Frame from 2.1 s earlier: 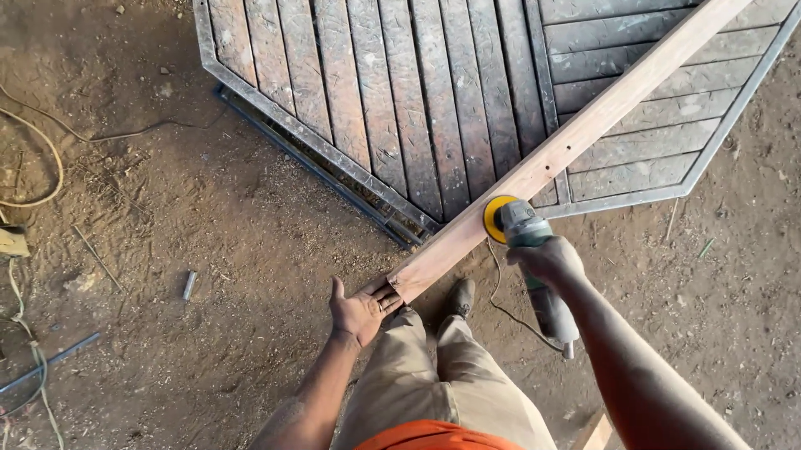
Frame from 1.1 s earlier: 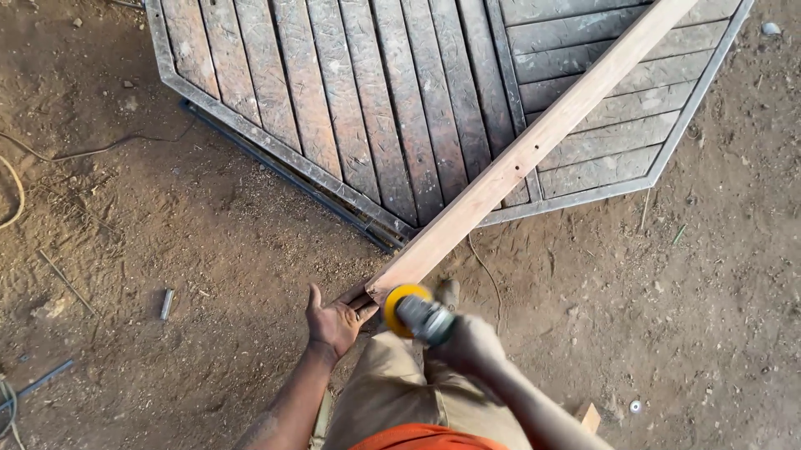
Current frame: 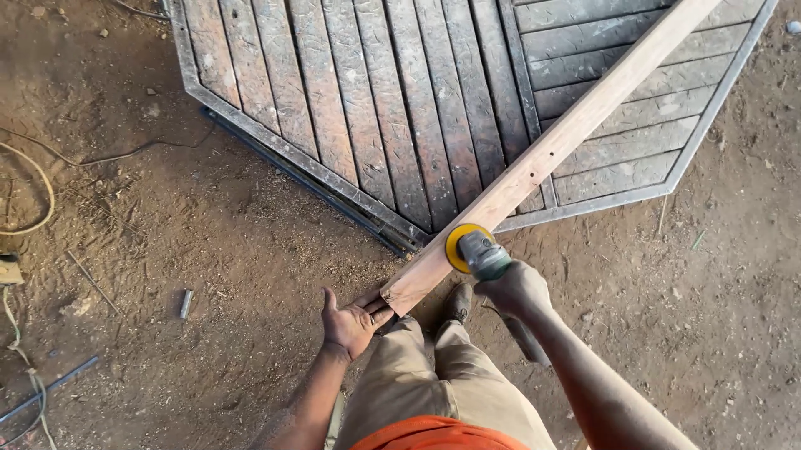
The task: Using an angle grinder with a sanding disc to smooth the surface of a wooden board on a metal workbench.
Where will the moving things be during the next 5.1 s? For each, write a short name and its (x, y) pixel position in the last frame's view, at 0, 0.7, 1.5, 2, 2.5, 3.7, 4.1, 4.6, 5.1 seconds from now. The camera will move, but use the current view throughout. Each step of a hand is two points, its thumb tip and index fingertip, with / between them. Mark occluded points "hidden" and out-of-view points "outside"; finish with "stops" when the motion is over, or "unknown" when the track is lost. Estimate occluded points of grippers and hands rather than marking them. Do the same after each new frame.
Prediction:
green angle grinder with yellow sanding disc: (496, 273) (439, 306) (433, 340) (556, 240) (513, 262) (594, 180) (617, 156) (557, 181) (748, 33)
long pale wooden board: (569, 131) (568, 127) (566, 134) (570, 130) (575, 129) (582, 109) (579, 115) (617, 82) (665, 40)
left hand: (322, 283)/(382, 285) (316, 281)/(383, 285) (321, 284)/(378, 290) (322, 280)/(383, 287) (334, 283)/(383, 287) (372, 286)/(379, 292) (369, 289)/(374, 303) unknown
right hand: (474, 292)/(501, 285) (425, 328)/(449, 309) (434, 365)/(446, 347) (523, 243)/(549, 247) (490, 271)/(511, 265) (571, 193)/(589, 180) (594, 168)/(606, 162) (557, 197)/(570, 189) (725, 28)/(730, 27)

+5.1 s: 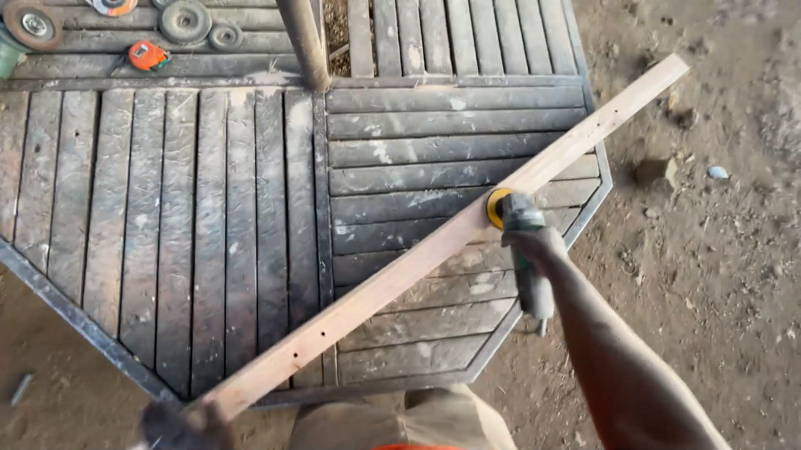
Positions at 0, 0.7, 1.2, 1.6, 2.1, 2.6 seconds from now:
green angle grinder with yellow sanding disc: (526, 247) (469, 323) (488, 374) (615, 309) (588, 205) (598, 183)
long pale wooden board: (451, 238) (439, 246) (413, 269) (432, 258) (454, 229) (471, 220)
left hand: (237, 386)/(189, 376) (315, 367)/(276, 342) (284, 443)/(243, 415) (349, 378)/(316, 345) (444, 283)/(400, 249) (439, 286)/(402, 246)
right hand: (500, 240)/(516, 234) (454, 338)/(464, 325) (465, 386)/(478, 379) (580, 309)/(592, 304) (562, 213)/(575, 213) (584, 191)/(593, 185)

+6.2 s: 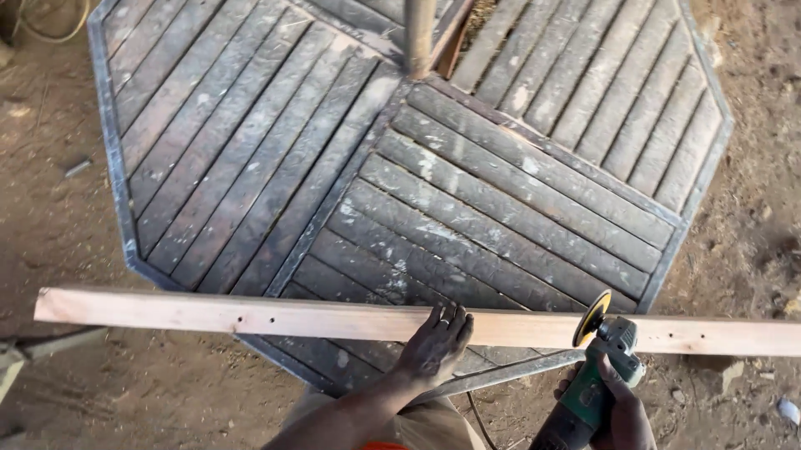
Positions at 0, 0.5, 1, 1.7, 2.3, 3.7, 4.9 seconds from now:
green angle grinder with yellow sanding disc: (593, 381) (390, 334) (111, 309) (88, 303) (340, 334) (306, 344) (95, 288)
long pale wooden board: (432, 325) (326, 329) (204, 317) (185, 334) (297, 323) (291, 296) (166, 294)
left hand: (459, 344)/(468, 316) (115, 324)/(94, 325) (44, 309)/(60, 306) (18, 309)/(31, 300) (51, 310)/(57, 310) (65, 286)/(104, 294) (41, 296)/(82, 294)
right hand: (600, 358)/(581, 361) (367, 317)/(379, 324) (58, 313)/(114, 296) (21, 317)/(91, 288) (298, 328)/(338, 324) (286, 343)/(303, 358) (51, 299)/(112, 286)

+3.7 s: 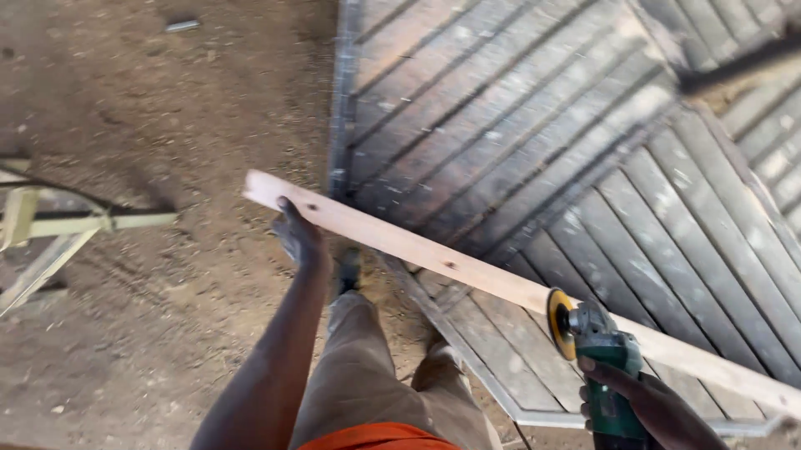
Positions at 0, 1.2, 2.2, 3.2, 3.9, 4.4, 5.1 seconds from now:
green angle grinder with yellow sanding disc: (609, 375) (410, 242) outside (542, 330) (313, 158) (442, 226) (712, 372)
long pale wooden board: (519, 292) (412, 251) (548, 309) (515, 258) (434, 228) (422, 226) (550, 284)
left hand: (283, 197)/(299, 213) (250, 199)/(280, 206) (298, 204)/(303, 204) (255, 167)/(277, 166) (261, 167)/(284, 173) (255, 164)/(274, 171) (269, 206)/(284, 208)
right hand: (587, 366)/(586, 381) (350, 236)/(393, 235) (756, 402)/(768, 409) (505, 305)/(514, 317) (264, 146)/(297, 147) (388, 217)/(423, 218) (658, 347)/(673, 350)

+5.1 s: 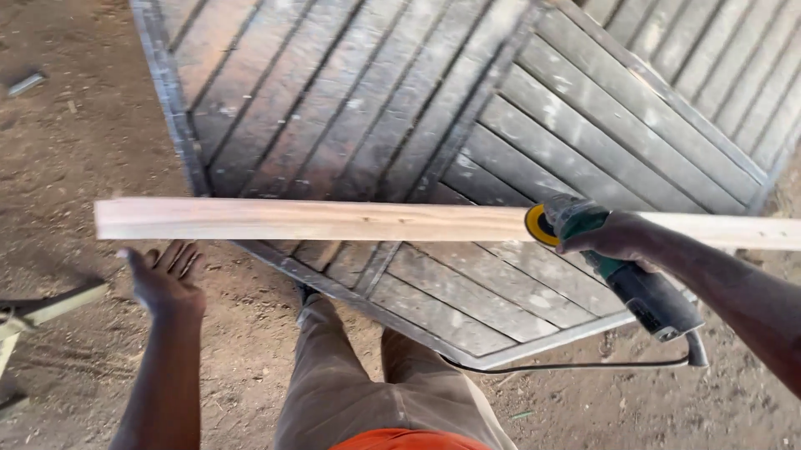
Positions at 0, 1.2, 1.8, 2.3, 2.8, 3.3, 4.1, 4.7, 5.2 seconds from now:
green angle grinder with yellow sanding disc: (613, 260) (600, 251) (696, 286) (568, 282) (666, 320) (599, 299) (151, 245) (235, 228) (533, 245)
long pale wooden board: (463, 224) (480, 222) (491, 226) (491, 225) (481, 220) (473, 225) (304, 247) (332, 253) (423, 232)
left hand: (122, 252)/(157, 245) (231, 192)/(193, 248) (230, 193)/(192, 252) (229, 186)/(206, 231) (175, 204)/(179, 207) (147, 259)/(164, 277) (101, 256)/(93, 241) (106, 261)/(93, 246) (122, 259)/(100, 254)
right hand: (560, 253)/(578, 250) (558, 250)/(569, 234) (669, 274)/(682, 273) (548, 283)/(552, 270) (647, 303)/(652, 297) (563, 288)/(568, 282) (90, 259)/(134, 241) (182, 250)/(230, 227) (476, 244)/(505, 236)

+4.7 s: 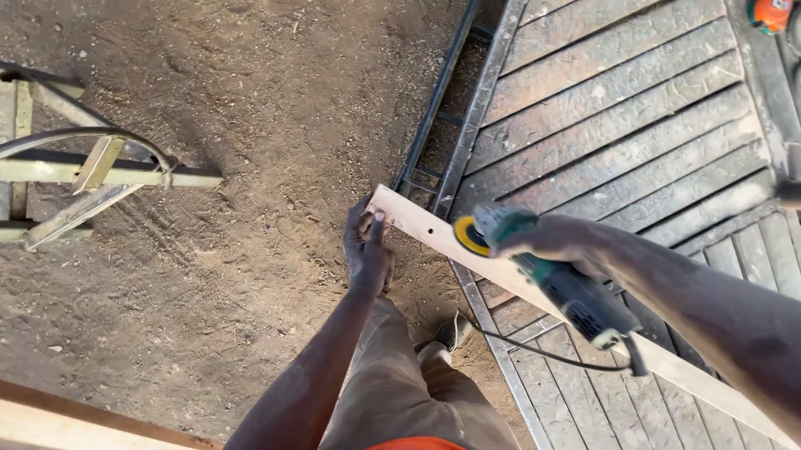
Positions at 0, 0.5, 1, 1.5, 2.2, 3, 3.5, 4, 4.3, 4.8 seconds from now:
green angle grinder with yellow sanding disc: (541, 267) (733, 413) outside outside (666, 300) (512, 202) (731, 372) outside outside outside
long pale wooden board: (601, 331) (610, 334) (596, 336) (592, 322) (566, 271) (591, 281) (628, 299) (692, 340) (660, 334) (593, 355)
left hand: (378, 213)/(369, 194) (371, 213)/(359, 199) (366, 211)/(367, 200) (376, 171)/(365, 170) (393, 166)/(398, 163) (393, 173)/(392, 169) (393, 176)/(394, 175) (590, 289)/(597, 262) (665, 347)/(686, 329) (555, 348)/(586, 327)
right hand: (492, 260)/(512, 256) (675, 380)/(696, 386) outside outside (622, 283)/(616, 281) (460, 192)/(479, 192) (680, 349)/(702, 359) outside outside outside

